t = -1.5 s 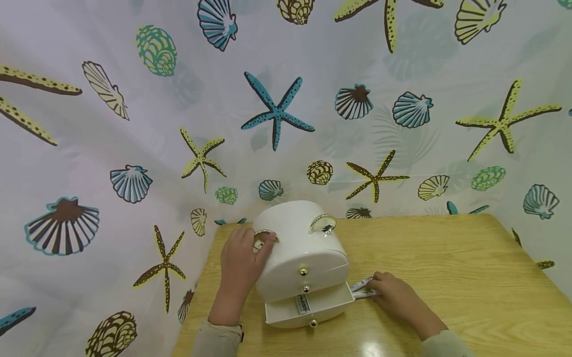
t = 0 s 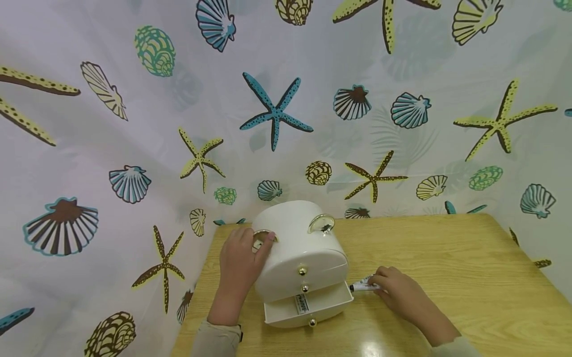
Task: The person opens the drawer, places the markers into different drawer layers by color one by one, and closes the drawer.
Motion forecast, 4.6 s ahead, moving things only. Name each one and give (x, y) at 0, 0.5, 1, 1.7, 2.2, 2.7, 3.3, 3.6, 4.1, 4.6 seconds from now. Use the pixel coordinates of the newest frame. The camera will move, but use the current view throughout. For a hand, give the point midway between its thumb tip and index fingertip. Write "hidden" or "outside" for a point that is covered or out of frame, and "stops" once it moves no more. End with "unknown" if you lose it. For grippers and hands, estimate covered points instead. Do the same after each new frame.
white marker with black cap: (370, 288) (370, 284) (369, 286) (343, 295) (324, 299) (302, 303) hidden hidden hidden hidden
right hand: (368, 283) (367, 282) (364, 284) (341, 290) (325, 294) (319, 295) (346, 278) (352, 276) stops

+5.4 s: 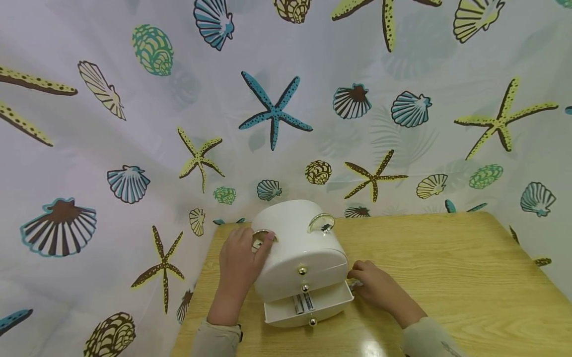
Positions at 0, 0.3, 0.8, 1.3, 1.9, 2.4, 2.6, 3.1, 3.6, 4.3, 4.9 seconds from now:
white marker with black cap: (354, 285) (353, 285) (353, 285) (354, 284) (358, 286) (364, 284) (364, 284) (370, 280) (372, 280) (363, 283) (346, 287)
right hand: (350, 277) (348, 279) (348, 283) (348, 284) (353, 281) (359, 280) (360, 279) (364, 277) (367, 276) (359, 280) (343, 283)

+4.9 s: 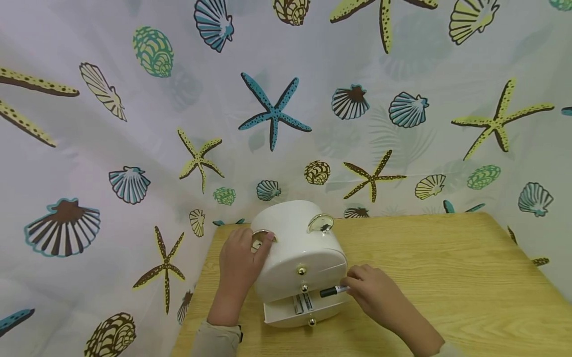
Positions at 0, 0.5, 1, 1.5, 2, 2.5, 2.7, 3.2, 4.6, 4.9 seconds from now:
white marker with black cap: (345, 288) (328, 293) (313, 296) (297, 298) (291, 298) stops
right hand: (342, 283) (328, 289) (312, 290) (309, 295) (314, 311) (314, 324) (312, 325) (316, 320) (308, 323) (308, 323)

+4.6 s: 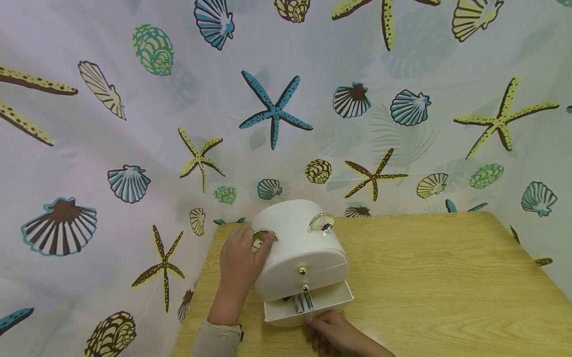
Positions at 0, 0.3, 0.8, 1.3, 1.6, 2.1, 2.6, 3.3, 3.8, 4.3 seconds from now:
white drawer with gold knob: (309, 305) (309, 305) (308, 302) (307, 301) (307, 299) (307, 298) (305, 297) stops
right hand: (309, 322) (309, 322) (309, 317) (308, 313) (308, 311) (307, 308) (307, 306) (306, 305) stops

